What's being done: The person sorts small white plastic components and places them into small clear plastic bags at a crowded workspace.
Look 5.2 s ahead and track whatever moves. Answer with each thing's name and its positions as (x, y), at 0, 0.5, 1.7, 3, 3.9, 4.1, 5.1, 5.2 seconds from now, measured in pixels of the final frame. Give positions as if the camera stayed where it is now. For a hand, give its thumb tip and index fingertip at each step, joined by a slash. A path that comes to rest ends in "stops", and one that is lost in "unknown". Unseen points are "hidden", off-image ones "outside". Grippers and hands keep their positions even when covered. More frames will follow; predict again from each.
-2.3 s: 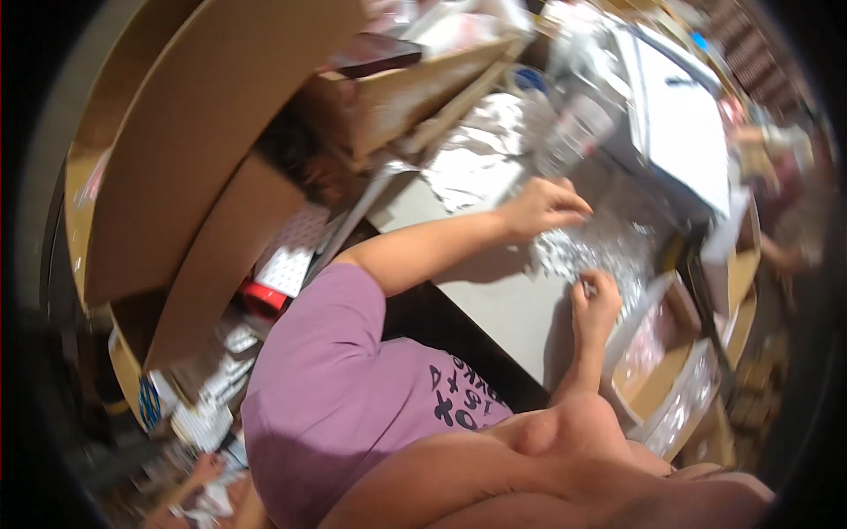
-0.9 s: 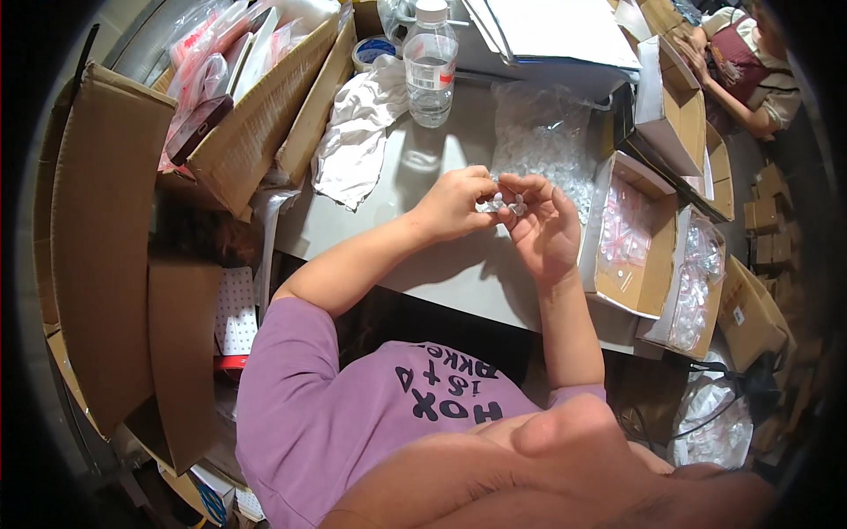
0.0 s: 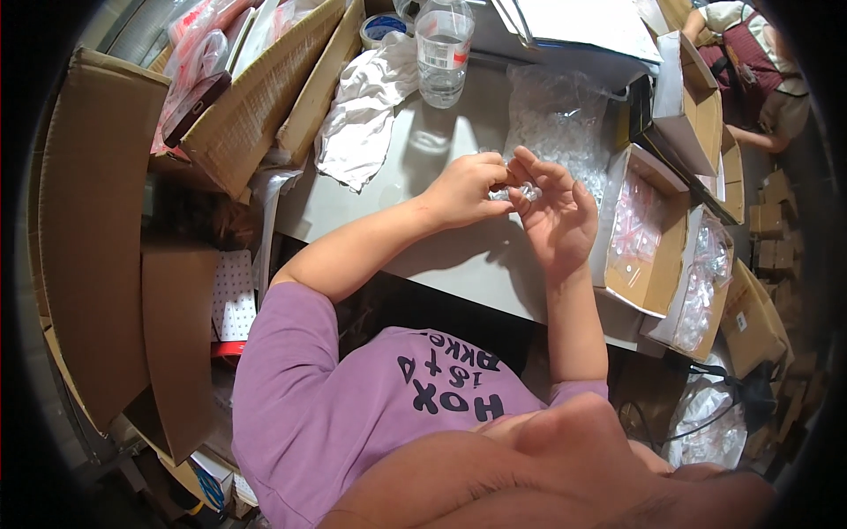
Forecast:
small clear zip bag: (500, 194) (504, 197) (503, 187) (486, 184) (499, 196) (498, 198) (541, 218) hidden
bunch of small white plastic components: (529, 192) (514, 199) (503, 187) (483, 185) (499, 200) (497, 202) (541, 218) hidden
left hand: (509, 204)/(512, 187) (507, 205)/(515, 186) (506, 199)/(508, 178) (480, 182)/(489, 164) (499, 180)/(501, 181) (501, 183)/(498, 185) (488, 182)/(492, 181) (488, 176)/(494, 173)
right hand: (579, 182)/(540, 163) (599, 197)/(538, 152) (563, 291)/(567, 267) (497, 190)/(499, 178) (508, 193)/(507, 190) (510, 189)/(511, 186) (555, 223)/(566, 224) (631, 252)/(637, 258)

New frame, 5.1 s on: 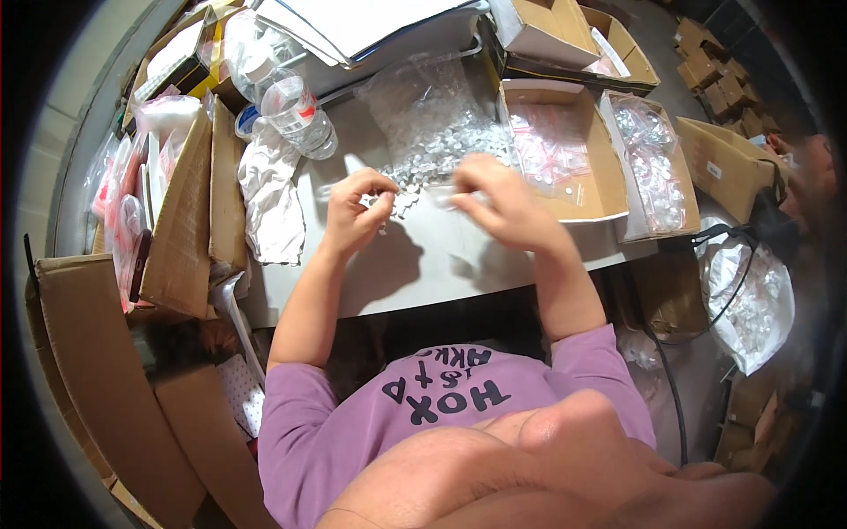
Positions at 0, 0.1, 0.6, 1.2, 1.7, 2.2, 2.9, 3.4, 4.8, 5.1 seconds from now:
small clear zip bag: hidden hidden hidden (440, 166) (402, 174) (392, 167) (391, 162) (393, 165) (421, 203) (420, 203)
bunch of small white plastic components: hidden hidden hidden hidden hidden hidden (450, 210) (451, 205) (424, 196) (421, 203)
left hand: (391, 196)/(395, 192) (389, 191)/(393, 185) (402, 190)/(402, 179) (412, 190)/(409, 172) (396, 179)/(396, 169) (385, 167)/(384, 161) (389, 170)/(387, 159) (386, 175)/(387, 163) (424, 210)/(423, 190) (421, 215)/(421, 194)
right hand: (460, 197)/(474, 190) (550, 178)/(562, 180) (548, 155)/(562, 146) (468, 155)/(459, 148) (490, 183)/(490, 148) (465, 182)/(439, 162) (459, 226)/(443, 202) (455, 212)/(445, 200) (437, 206)/(426, 189) (432, 210)/(431, 202)

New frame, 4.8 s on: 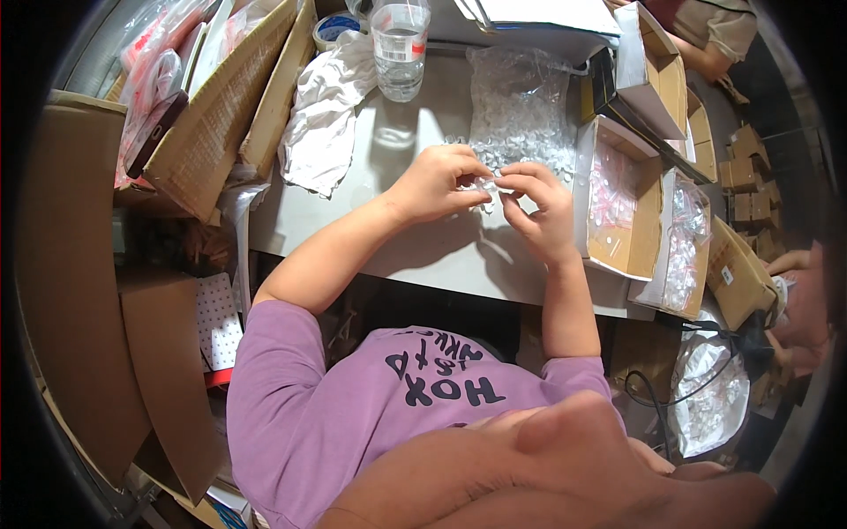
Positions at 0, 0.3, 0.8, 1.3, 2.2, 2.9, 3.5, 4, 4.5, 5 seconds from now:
small clear zip bag: (484, 189) (483, 189) (469, 191) (462, 200) (686, 262) hidden hidden hidden hidden hidden
small clear zip bag: hidden hidden hidden hidden hidden hidden (623, 194) (598, 218) (482, 113) (472, 111)
bunch of small white plastic components: (492, 184) (484, 189) (468, 194) (563, 218) (686, 262) hidden hidden hidden hidden hidden
left hand: (482, 197)/(489, 177) (479, 201)/(485, 180) (465, 183)/(466, 179) (459, 188)/(457, 186) (466, 178)/(466, 166) (480, 182)/(484, 163) (486, 182)/(490, 163) (590, 220)/(597, 204) (474, 103)/(461, 114) (463, 106)/(460, 106)
right hand: (500, 199)/(499, 179) (494, 200)/(497, 193) (481, 199)/(488, 191) (474, 201)/(481, 193) (683, 255)/(683, 262) (605, 212)/(609, 213) (625, 199)/(632, 192) (594, 223)/(599, 220) (516, 225)/(523, 204) (491, 209)/(492, 198)

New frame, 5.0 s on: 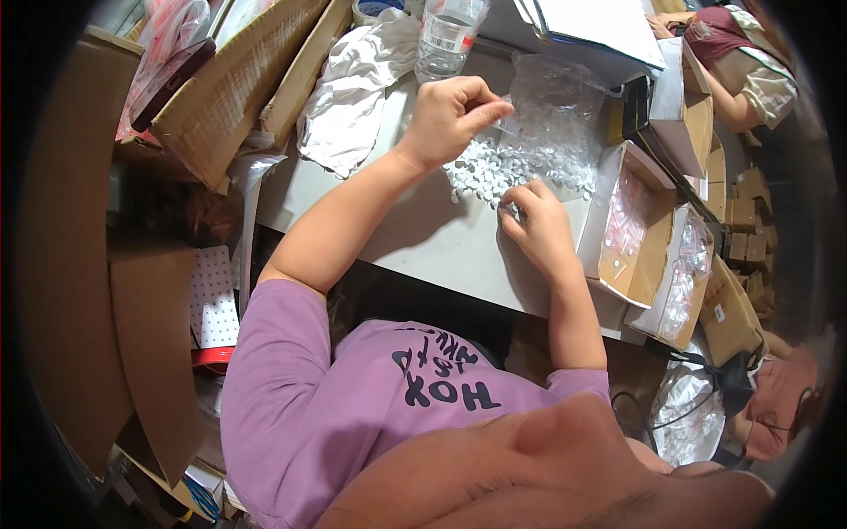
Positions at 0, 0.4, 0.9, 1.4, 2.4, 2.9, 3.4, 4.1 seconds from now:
small clear zip bag: (507, 115) (523, 167) (520, 198) (514, 179) (521, 164) (518, 166) (518, 176) (513, 179)
bunch of small white plastic components: (511, 210) (518, 220) (536, 203) (514, 181) (521, 170) (520, 173) (519, 180) (513, 182)
left hand: (499, 109)/(496, 108) (521, 167)/(518, 158) (512, 204)/(519, 185) (518, 193)/(523, 173) (513, 176)/(527, 158) (511, 178)/(520, 159) (508, 183)/(520, 161) (505, 189)/(517, 170)
right hand: (507, 215)/(509, 204) (519, 226)/(517, 213) (540, 212)/(538, 199) (551, 194)/(552, 175) (527, 189)/(534, 175) (529, 192)/(534, 185) (537, 199)/(539, 183) (537, 193)/(542, 184)

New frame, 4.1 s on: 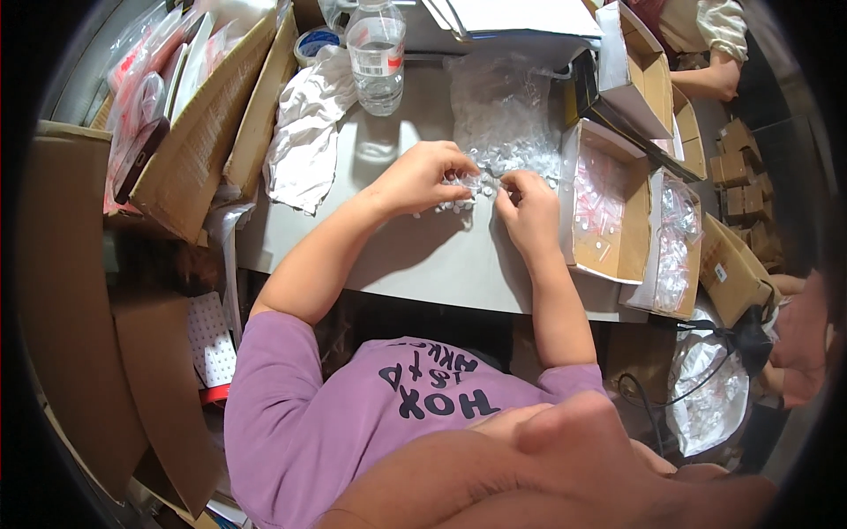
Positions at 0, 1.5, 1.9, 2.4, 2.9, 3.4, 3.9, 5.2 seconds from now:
small clear zip bag: (472, 184) (486, 197) (486, 205) (513, 213) hidden hidden hidden hidden
small clear zip bag: hidden hidden hidden hidden hidden (591, 205) (493, 184) (476, 160)
bunch of small white plastic components: (472, 186) (486, 200) (482, 212) (512, 212) hidden hidden hidden hidden
left hand: (466, 196)/(474, 174) (478, 217)/(483, 196) (480, 203)/(477, 199) (473, 188)/(472, 183) (480, 193)/(482, 180) (485, 202)/(488, 184) (483, 190)/(483, 180) (467, 155)/(465, 150)
right hand: (501, 192)/(505, 183) (501, 199)/(497, 193) (488, 206)/(491, 203) (530, 225)/(539, 230) (612, 233)/(621, 224) (603, 214)/(601, 199) (501, 185)/(497, 173) (486, 206)/(481, 197)

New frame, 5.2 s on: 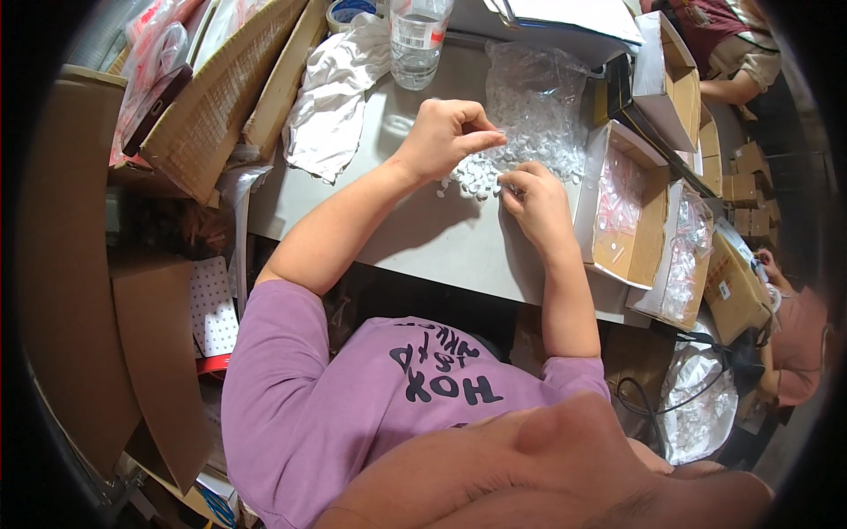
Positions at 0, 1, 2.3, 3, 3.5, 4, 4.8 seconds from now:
small clear zip bag: (506, 145) (514, 165) (503, 171) (511, 168) (506, 178) (504, 182) (695, 265)
bunch of small white plastic components: (508, 189) (525, 168) (509, 169) (515, 169) (503, 183) (502, 187) (695, 265)
left hand: (498, 139)/(495, 134) (508, 158)/(507, 151) (502, 187)/(508, 167) (505, 180)/(509, 165) (507, 172)/(504, 170) (504, 173)/(497, 172) (506, 172)/(505, 163)
right hand: (508, 192)/(503, 183) (528, 174)/(531, 161) (521, 183)/(520, 166) (525, 174)/(528, 171) (511, 183)/(517, 169) (511, 182)/(517, 180) (693, 263)/(691, 273)

